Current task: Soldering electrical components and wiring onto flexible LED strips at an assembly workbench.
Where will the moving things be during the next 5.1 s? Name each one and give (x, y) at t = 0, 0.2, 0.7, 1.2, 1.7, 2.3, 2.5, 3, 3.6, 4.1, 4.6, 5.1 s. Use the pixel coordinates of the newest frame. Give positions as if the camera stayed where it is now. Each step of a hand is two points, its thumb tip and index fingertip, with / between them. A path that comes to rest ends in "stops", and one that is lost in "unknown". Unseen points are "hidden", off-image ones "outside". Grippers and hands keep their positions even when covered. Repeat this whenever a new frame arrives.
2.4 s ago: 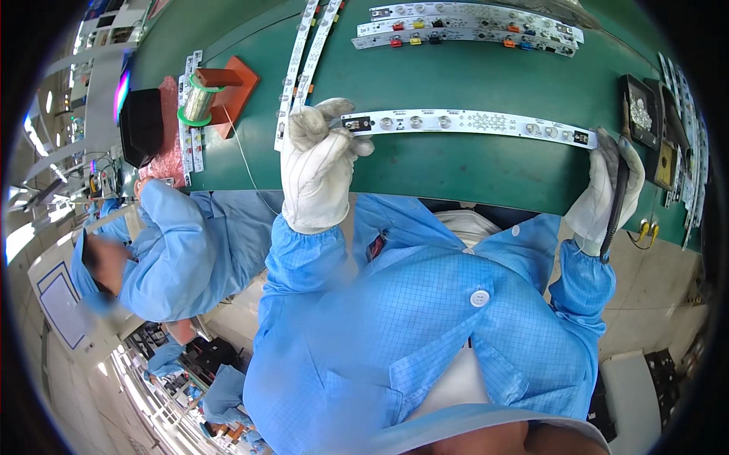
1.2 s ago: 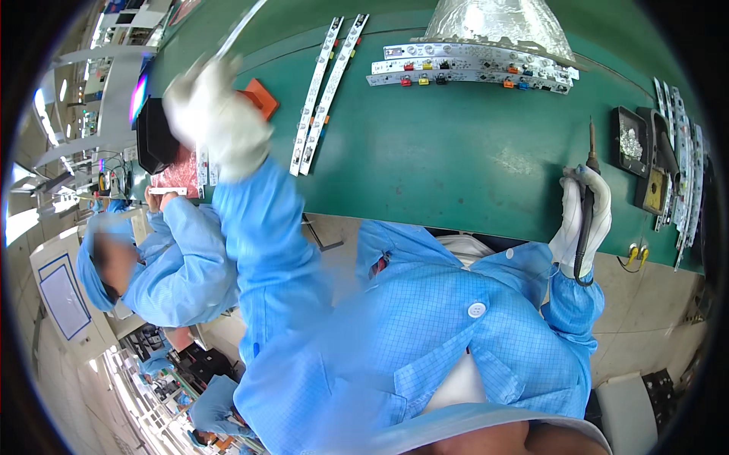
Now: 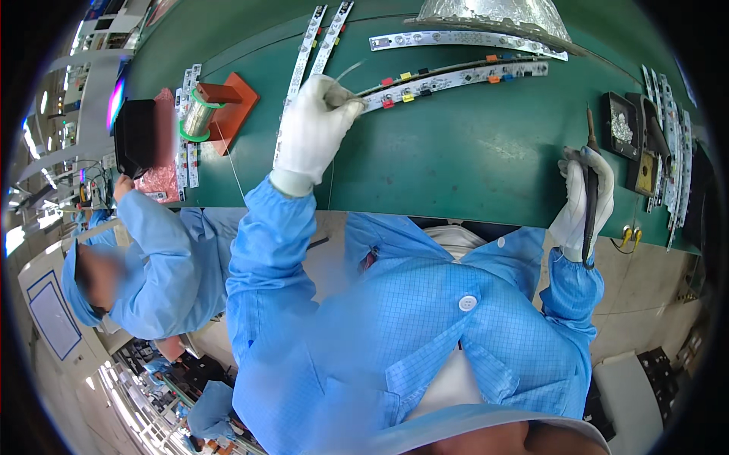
soldering iron: (591, 176) (594, 181) (582, 159) (594, 166) (600, 186) (590, 173) (587, 171) (588, 170) (606, 176) (645, 205) (610, 180) (598, 183)
solder wire: (346, 72) (349, 75) (361, 109) (381, 160) (520, 175) (304, 184) (303, 187) (305, 184) (307, 183) (269, 183) (340, 129) (341, 120)
white LED circuit strip: (453, 80) (454, 106) (456, 150) (460, 153) (460, 153) (459, 152) (458, 152) (463, 151) (470, 150) (470, 150) (470, 150) (478, 156)
left hand: (359, 106)/(346, 102) (362, 117)/(348, 117) (367, 141)/(346, 137) (370, 171)/(374, 173) (494, 184)/(502, 173) (507, 170)/(508, 157) (507, 167)/(506, 156) (511, 166)/(507, 154) (506, 166)/(507, 154) (371, 160)/(377, 156) (344, 159)/(341, 147) (361, 146)/(345, 153)
right hand: (576, 165)/(583, 150) (579, 165)/(589, 150) (565, 165)/(572, 148) (585, 170)/(600, 158) (607, 189)/(609, 175) (593, 175)/(592, 160) (590, 175)/(588, 159) (582, 175)/(582, 167) (608, 179)/(609, 164) (639, 193)/(646, 192) (593, 173)/(596, 159) (577, 177)/(589, 164)

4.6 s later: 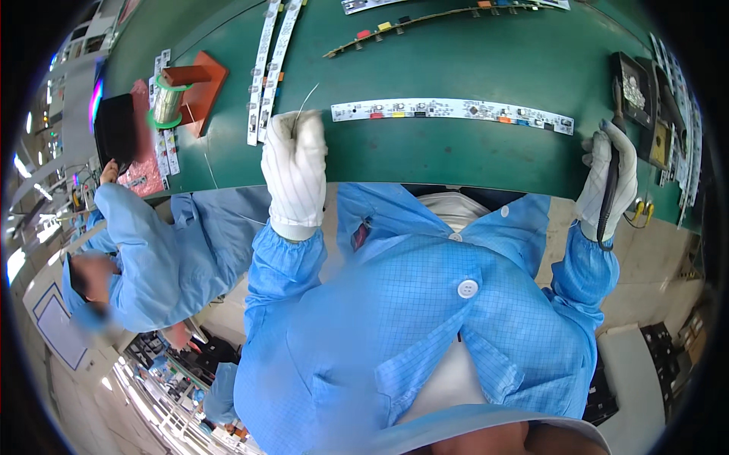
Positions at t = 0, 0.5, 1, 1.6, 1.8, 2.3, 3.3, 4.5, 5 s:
soldering iron: (616, 142) (604, 145) (627, 155) (630, 158) (629, 153) (628, 147) (628, 149) (497, 101) (489, 100)
solder wire: (308, 98) (308, 88) (218, 158) (219, 155) (221, 161) (218, 168) (289, 97) (410, 130) (407, 126)
white LED circuit strip: (456, 108) (467, 114) (476, 122) (478, 122) (477, 120) (470, 120) (475, 120) (466, 117) (460, 116)
left hand: (315, 129)/(310, 117) (332, 113)/(317, 123) (283, 126)/(271, 121) (293, 133)/(269, 122) (295, 136)/(269, 124) (308, 142)/(277, 130) (329, 140)/(304, 135) (403, 145)/(391, 142) (401, 145)/(388, 141)
right hand: (598, 133)/(601, 118) (580, 137)/(592, 123) (602, 166)/(626, 142) (599, 168)/(632, 148) (601, 165)/(631, 144) (606, 156)/(631, 139) (611, 151)/(629, 137) (500, 109)/(486, 89) (493, 108)/(483, 92)

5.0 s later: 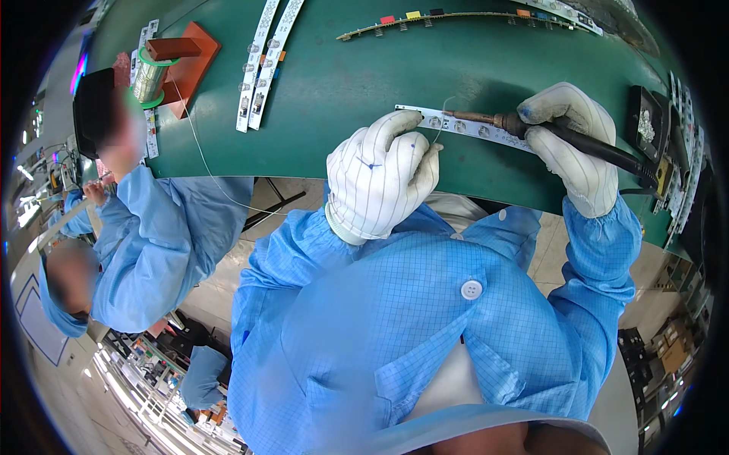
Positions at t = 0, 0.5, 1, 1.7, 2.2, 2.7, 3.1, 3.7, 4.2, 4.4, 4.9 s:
soldering iron: (538, 127) (535, 122) (644, 205) (639, 175) (642, 193) (640, 187) (645, 169) (645, 168) (616, 168) (591, 160) (587, 163)
solder wire: (440, 131) (429, 130) (418, 111) (159, 165) (301, 51) (284, 105) (345, 132) (375, 166) (432, 157) (416, 131) (475, 127)
white LED circuit strip: (501, 134) (489, 122) (515, 138) (133, 60) hidden hidden hidden hidden hidden hidden hidden
white LED circuit strip: (461, 15) (461, 15) (461, 15) (461, 15) (461, 15) outside (450, 118) (441, 127) (441, 127) (435, 108) (404, 82)
left hand: (428, 150)/(418, 145) (414, 147)/(406, 144) (401, 127)/(389, 116) (110, 131)/(95, 117) unknown
right hand: (540, 137)/(533, 116) (535, 137)/(529, 112) (641, 191)/(652, 190) (639, 177)/(642, 165) (642, 194)/(646, 180) (641, 188)/(644, 176) (643, 176)/(647, 169) (642, 171)/(646, 164) (613, 181)/(626, 167) (583, 171)/(598, 154) (591, 164)/(591, 146)

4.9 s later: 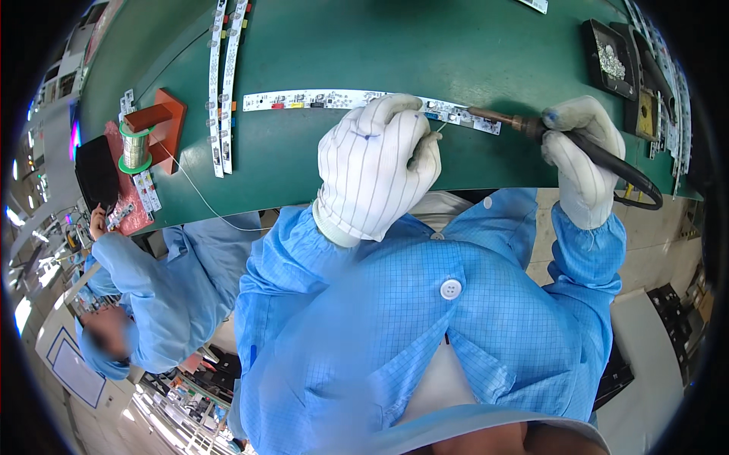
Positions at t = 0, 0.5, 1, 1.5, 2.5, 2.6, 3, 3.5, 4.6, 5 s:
soldering iron: (552, 132) (541, 118) (536, 108) (542, 108) (611, 135) (575, 128) (573, 130) (592, 143) (616, 127) (615, 129)
solder wire: (442, 126) (437, 123) (432, 120) (432, 118) (254, 79) (240, 82) (182, 190) (187, 194) (191, 207) (229, 115)
white LED circuit strip: (374, 100) (372, 99) (366, 96) (368, 97) (394, 93) (392, 92) (396, 101) (407, 110) (433, 106) (447, 108)
left hand: (423, 139)/(417, 133) (419, 137)/(416, 125) (418, 132)/(413, 120) (414, 132)/(410, 122) (267, 107)/(255, 96) (269, 95)/(249, 92) (245, 106)/(243, 103) (235, 134)/(215, 135) (271, 152)/(241, 137) (281, 157)/(256, 138)
right hand: (556, 131)/(555, 114) (537, 116)/(534, 104) (533, 102)/(528, 92) (542, 110)/(538, 99) (600, 126)/(602, 107) (552, 126)/(556, 108) (542, 137)/(562, 115) (556, 153)/(591, 137) (586, 134)/(620, 122) (589, 136)/(615, 120)

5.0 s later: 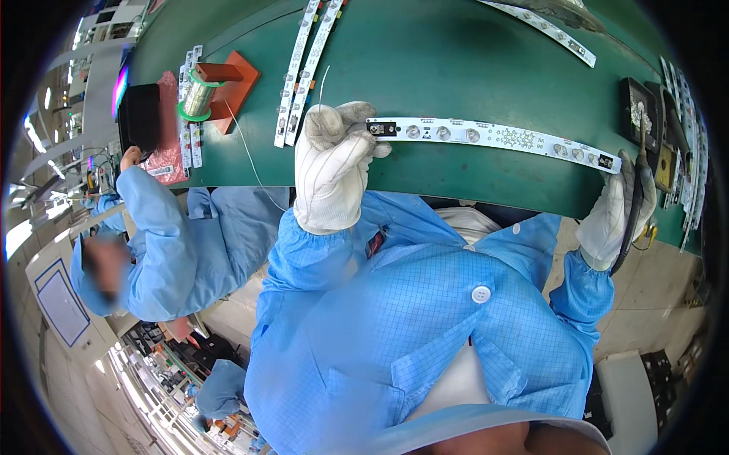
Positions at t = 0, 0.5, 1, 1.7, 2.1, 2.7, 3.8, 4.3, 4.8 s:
soldering iron: (640, 176) (618, 176) (609, 164) (596, 63) (597, 118) (602, 155) (604, 154) (608, 166) (608, 160)
solder wire: (322, 86) (318, 84) (225, 163) (398, 48) (337, 141) (368, 104) (425, 145) (498, 154) (319, 153)
white LED circuit strip: (507, 136) (489, 144) (248, 30) outside outside stops
white LED circuit strip: (541, 25) (541, 25) (541, 25) (515, 13) (507, 50) (481, 106) (471, 125) stops
left hand: (361, 139)/(340, 116) (341, 126)/(332, 129) (151, 94)/(154, 83) outside (332, 26)/(326, 32) (380, 119)/(368, 112) (412, 161)/(409, 140) (479, 164)/(476, 153) (511, 144)/(511, 136)
right hand: (618, 181)/(641, 169) (605, 171)/(617, 155) (594, 158)/(600, 143) (592, 64)/(592, 49) (587, 128)/(590, 112) (586, 157)/(592, 147) (581, 162)/(590, 154) (606, 175)/(618, 159) (612, 160)/(611, 148)

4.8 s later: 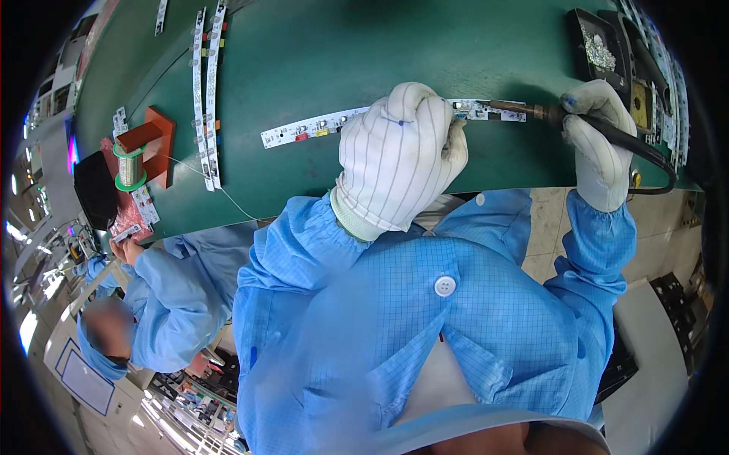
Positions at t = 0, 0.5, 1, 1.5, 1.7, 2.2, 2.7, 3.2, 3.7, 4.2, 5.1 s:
soldering iron: (566, 118) (562, 113) (559, 111) (603, 130) (642, 158) (587, 127) (558, 118) (586, 131) (591, 138) (616, 167) (615, 251)
solder wire: (233, 202) (236, 200) (237, 199) (236, 205) (223, 212) (240, 119) (233, 112) (181, 185) stops
white LED circuit strip: (393, 110) (394, 110) (393, 110) (394, 108) (394, 108) (394, 108) (389, 111) (385, 124) (382, 125) (394, 135) (366, 151)
left hand: (441, 125)/(437, 118) (448, 119)/(438, 112) (452, 117)/(436, 111) (440, 122)/(429, 115) (386, 132)/(375, 127) (253, 141)/(251, 143) (267, 136)/(258, 144) (223, 155)/(218, 149) (226, 158)/(215, 154) (241, 135)/(237, 128) (250, 123)/(247, 123)
right hand: (571, 117)/(568, 102) (562, 115)/(559, 100) (554, 114)/(550, 105) (603, 136)/(609, 118) (629, 148)/(643, 146) (564, 115)/(568, 96) (530, 114)/(541, 95) (555, 140)/(578, 116) (555, 151)/(589, 126) (557, 210)/(622, 155) (510, 300)/(610, 220)

